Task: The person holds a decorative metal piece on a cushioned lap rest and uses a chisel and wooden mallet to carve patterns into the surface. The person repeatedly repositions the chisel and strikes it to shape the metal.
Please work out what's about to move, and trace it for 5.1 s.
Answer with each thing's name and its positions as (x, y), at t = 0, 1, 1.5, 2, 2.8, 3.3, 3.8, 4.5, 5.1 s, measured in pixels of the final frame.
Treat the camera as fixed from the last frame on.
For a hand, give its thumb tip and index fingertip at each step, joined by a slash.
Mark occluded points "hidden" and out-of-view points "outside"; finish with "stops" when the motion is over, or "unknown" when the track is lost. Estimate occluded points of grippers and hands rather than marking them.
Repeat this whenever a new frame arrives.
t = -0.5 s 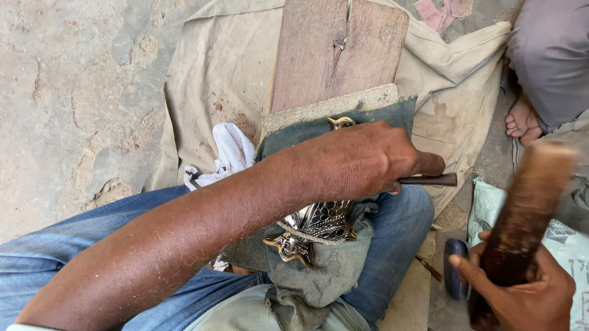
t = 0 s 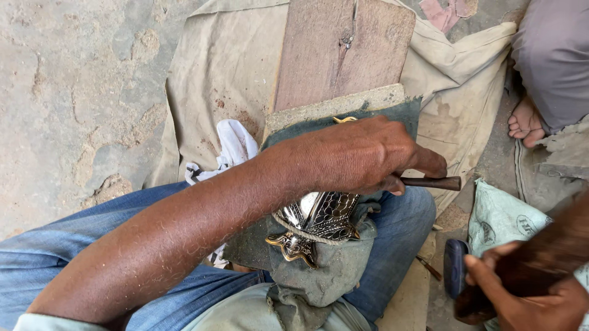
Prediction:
small metal chisel: (429, 182) (426, 173) (416, 167) (413, 159) (402, 166) (399, 158) (397, 153) (396, 151) (390, 141)
wooden mallet stick: (532, 262) (516, 228) (563, 270) (537, 223) (523, 259) (500, 190) (516, 228) (473, 182) (514, 162)
left hand: (401, 200)/(450, 172) (403, 193)/(443, 160) (395, 189)/(427, 158) (390, 186)/(427, 147) (384, 185)/(417, 152) (381, 181)/(412, 145) (379, 177)/(413, 138) (379, 173)/(412, 135) (375, 167)/(403, 124)
right hand: (468, 266)/(487, 255) (500, 259)/(518, 259) (506, 249)/(525, 244) (486, 262)/(503, 245) (513, 233)/(529, 234) (484, 233)/(502, 217) (484, 214)/(512, 189) (466, 220)/(475, 196) (469, 210)/(487, 188)

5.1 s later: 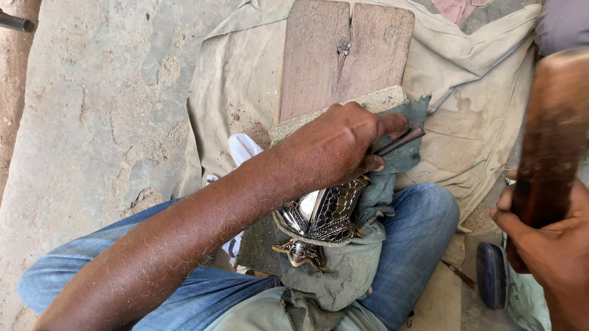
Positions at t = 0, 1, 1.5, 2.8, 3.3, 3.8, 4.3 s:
small metal chisel: (399, 143) (399, 148) (362, 114) (323, 189) (343, 121) (373, 127) (375, 130)
wooden mallet stick: (547, 156) (508, 165) (495, 204) (457, 221) (532, 205) outside outside
engraved black and brass metal vase: (322, 204) (322, 204) (322, 204) (351, 188) (337, 193) stops
left hand: (384, 170)/(411, 124) (383, 170)/(412, 127) (354, 148)/(361, 128) (330, 208)/(331, 179) (352, 147)/(349, 108) (373, 155)/(379, 112) (371, 156)/(382, 112)
right hand: (498, 211)/(517, 186) (503, 207)/(522, 183) (461, 232)/(472, 216) (431, 241)/(440, 220) (490, 236)/(510, 214) outside outside

